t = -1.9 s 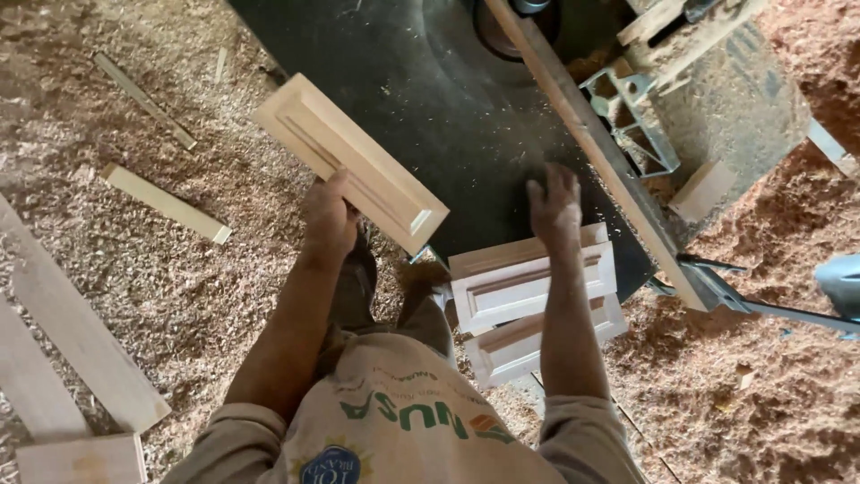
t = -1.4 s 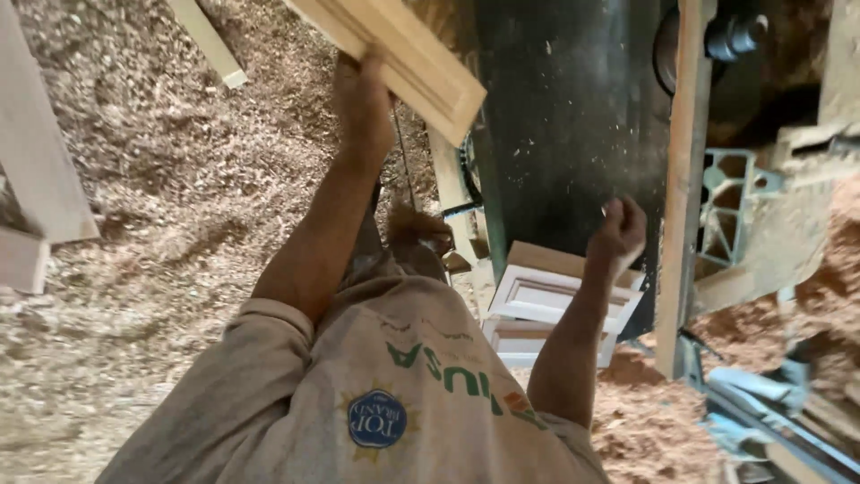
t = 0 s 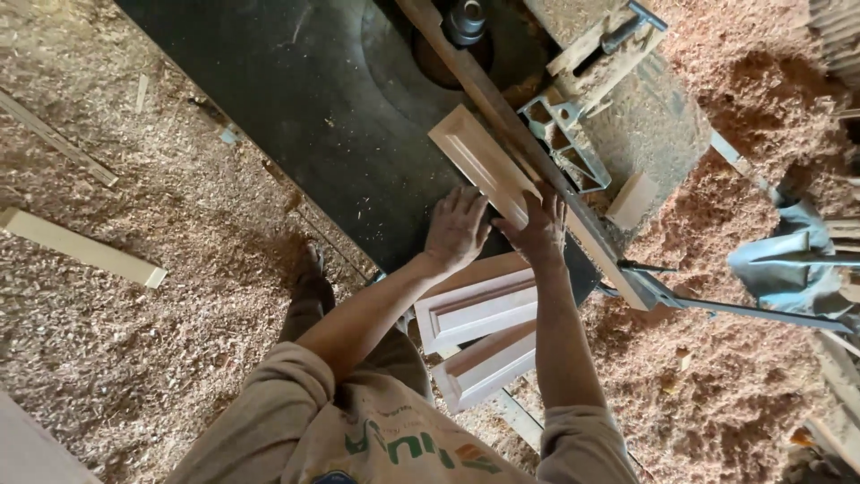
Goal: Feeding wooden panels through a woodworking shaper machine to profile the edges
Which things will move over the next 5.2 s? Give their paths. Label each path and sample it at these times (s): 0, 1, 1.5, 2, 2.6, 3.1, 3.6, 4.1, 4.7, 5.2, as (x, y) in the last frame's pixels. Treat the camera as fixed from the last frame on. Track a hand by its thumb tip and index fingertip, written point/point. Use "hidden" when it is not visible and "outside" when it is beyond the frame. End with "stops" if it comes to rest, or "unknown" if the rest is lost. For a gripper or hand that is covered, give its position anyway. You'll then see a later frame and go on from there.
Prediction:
raised wooden panel: (489, 169) (489, 154) (483, 147) (468, 129) (450, 102) (417, 74) (384, 32) outside outside outside
left hand: (487, 229)/(488, 200) (488, 183)/(493, 160) (479, 173)/(486, 151) (462, 152)/(472, 133) (448, 123)/(449, 114) (409, 93)/(419, 81) (374, 53)/(387, 29) (345, 1)/outside outside outside
right hand: (489, 221)/(525, 190) (495, 188)/(496, 160) (484, 181)/(488, 148) (470, 163)/(473, 130) (444, 130)/(445, 97) (414, 110)/(415, 68) (388, 72)/(388, 28) (353, 13)/outside outside outside

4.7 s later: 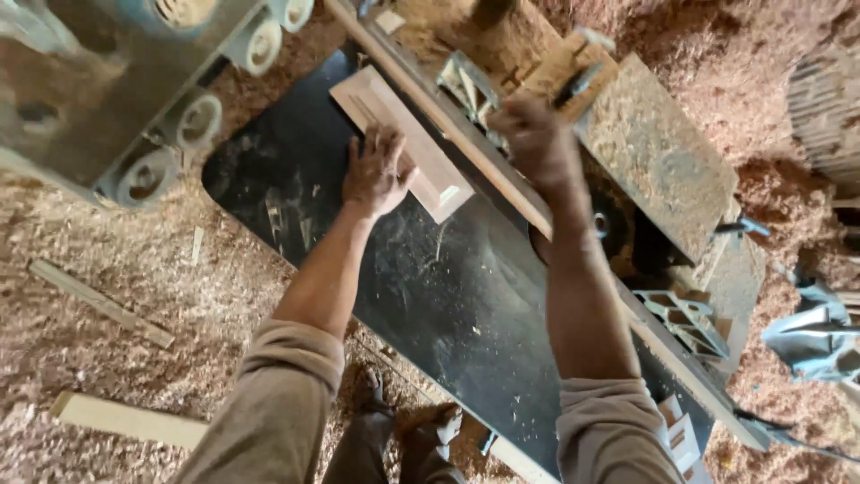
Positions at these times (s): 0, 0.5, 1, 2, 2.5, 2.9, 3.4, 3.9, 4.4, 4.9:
raised wooden panel: (400, 144) (398, 142) (398, 142) (400, 170) (436, 302) (571, 375) (631, 347) (622, 339) (606, 325) (587, 305)
left hand: (415, 170)/(402, 137) (414, 169)/(400, 130) (414, 171)/(399, 132) (392, 223)/(391, 194) (431, 342)/(420, 317) (562, 403)/(562, 378) (605, 367)/(621, 346) (603, 358)/(614, 336) (596, 344)/(598, 323) (573, 330)/(579, 305)
right hand: (492, 134)/(493, 109) outside outside (410, 214)/(434, 192) (455, 348)/(467, 305) (589, 406)/(596, 392) (630, 380)/(642, 357) (618, 364)/(625, 337) (604, 350)/(609, 324) (583, 331)/(588, 306)

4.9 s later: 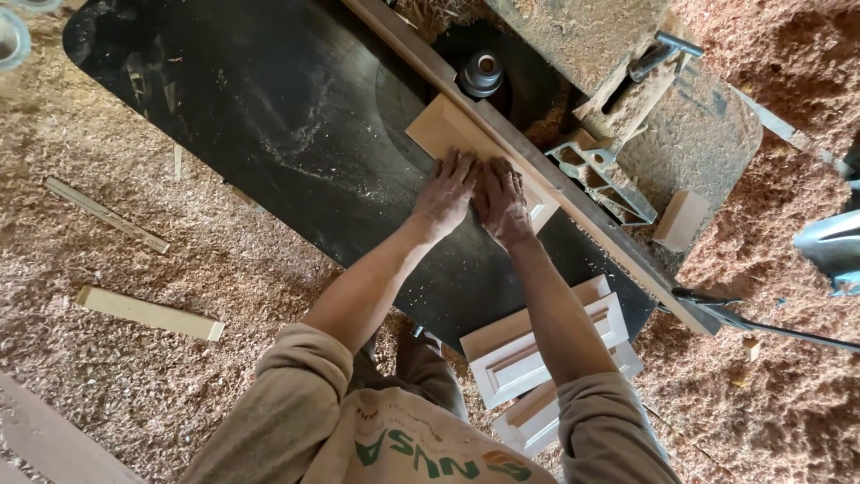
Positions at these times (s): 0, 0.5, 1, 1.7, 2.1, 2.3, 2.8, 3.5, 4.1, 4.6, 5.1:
raised wooden panel: (482, 163) (463, 145) (436, 121) (383, 69) (335, 50) (323, 116) (413, 206) (486, 240) (534, 220) (532, 208) (519, 200)
left hand: (472, 193)/(478, 165) (452, 174)/(460, 144) (424, 153)/(433, 120) (371, 100)/(381, 70) (327, 74)/(336, 41) (307, 169)/(314, 114) (363, 241)/(364, 232) (480, 288)/(470, 274) (525, 243)/(545, 223) (521, 234)/(536, 215) (507, 226)/(525, 206)
right hand: (473, 190)/(482, 162) (454, 172)/(464, 144) (426, 146)/(437, 120) (374, 99)/(385, 69) (328, 70)/(337, 43) (308, 162)/(336, 130) (402, 272)/(414, 252) (499, 283)/(508, 235) (537, 259)/(552, 232) (532, 243)/(545, 216) (516, 232)/(532, 203)

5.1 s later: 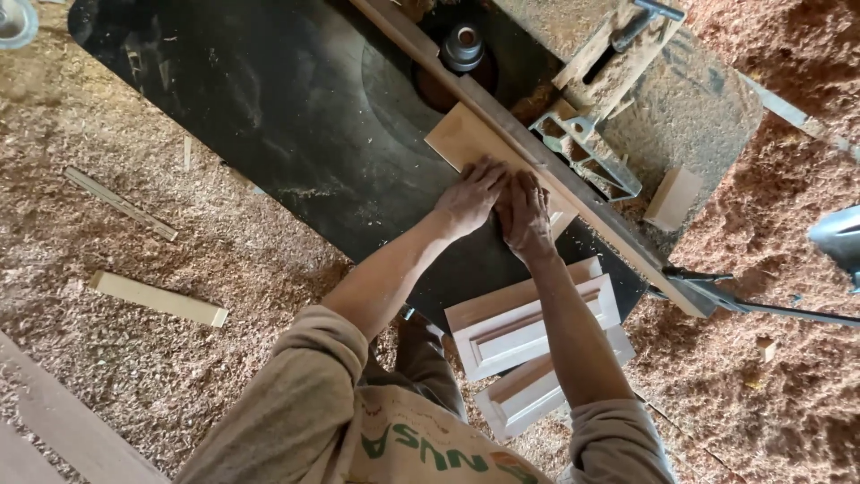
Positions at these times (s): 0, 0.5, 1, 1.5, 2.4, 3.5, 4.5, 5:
raised wooden panel: (500, 172) (484, 160) (466, 141) (431, 109) (351, 33) (368, 194) (527, 193) (530, 194)
left hand: (489, 200)/(507, 180) (472, 188)/(494, 166) (452, 172)/(472, 152) (423, 140)/(438, 119) (350, 60)/(367, 36) (387, 216)/(386, 203) (520, 229)/(524, 206) (524, 232)/(533, 202)
right hand: (496, 204)/(513, 175) (481, 192)/(497, 165) (460, 173)/(476, 146) (428, 142)/(443, 114) (354, 64)/(367, 36) (429, 233)/(432, 226) (548, 250)/(559, 231) (546, 253)/(565, 228)

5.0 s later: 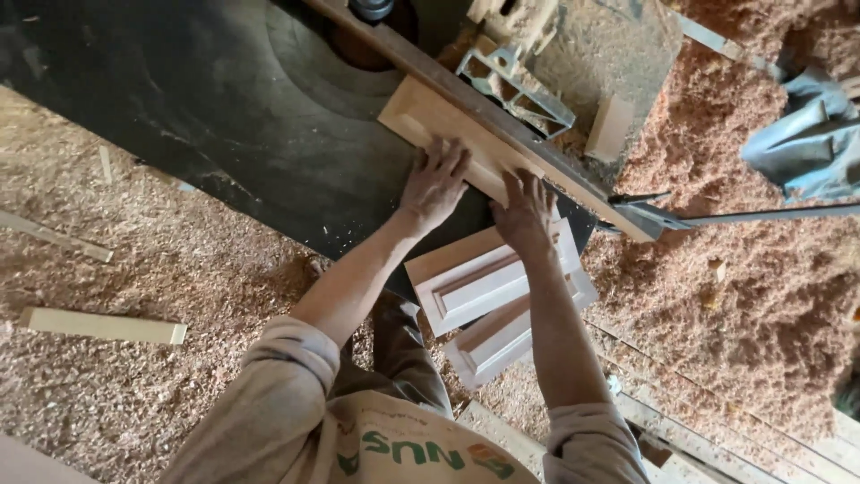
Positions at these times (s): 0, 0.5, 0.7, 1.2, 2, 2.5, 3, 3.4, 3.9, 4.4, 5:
raised wooden panel: (465, 145) (459, 145) (452, 143) (428, 126) (372, 88) (330, 58) (274, 18) outside (201, 160) (251, 210) (213, 253)
small grooved wooden block: (610, 129) (610, 129) (610, 129) (610, 129) (610, 129) (610, 129) (610, 129) (602, 129) (593, 130) (584, 130) hidden
left hand: (465, 186)/(469, 154) (454, 173)/(461, 147) (445, 169)/(454, 145) (417, 150)/(428, 128) (367, 125)/(376, 92) (332, 99)/(334, 63) (270, 50)/(285, 17) (192, 6)/outside (219, 218)/(207, 208) (240, 226)/(247, 232) (194, 274)/(201, 273)
right hand: (491, 204)/(505, 176) (457, 178)/(466, 146) (450, 176)/(458, 142) (420, 158)/(430, 124) (365, 121)/(373, 88) (324, 89)/(330, 55) (269, 48)/(279, 12) (234, 39)/(227, 5) (260, 164)/(252, 158) (606, 103)/(613, 101) (563, 117)/(571, 106)

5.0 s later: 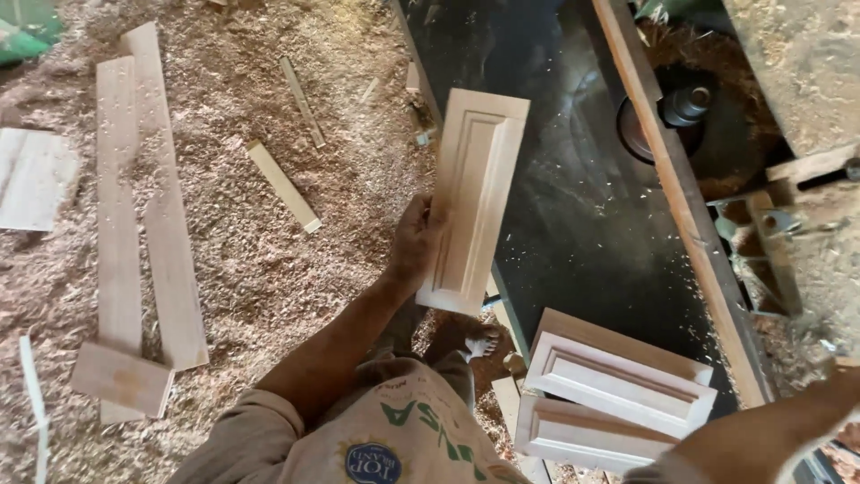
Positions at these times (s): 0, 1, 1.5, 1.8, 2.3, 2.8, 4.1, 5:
raised wooden panel: (472, 202) (458, 235) (437, 247) (439, 258) (440, 259) (442, 273) (450, 262) (427, 281)
small grooved wooden block: hidden (497, 278) (475, 285) (486, 273) (485, 265) (503, 275) (520, 243) (518, 273)
left hand: (451, 205)/(450, 208) (432, 265)/(424, 251) (423, 298)/(402, 276) (417, 305)/(398, 283) (422, 304)/(405, 284) (422, 313)/(407, 300) (426, 302)/(411, 260) (439, 286)/(423, 269)
right hand: (786, 313)/(796, 310) (479, 279)/(517, 247) (449, 291)/(496, 246) (468, 274)/(508, 227) (468, 262)/(505, 218) (488, 270)/(515, 225) (516, 238)/(542, 199) (506, 278)/(549, 230)

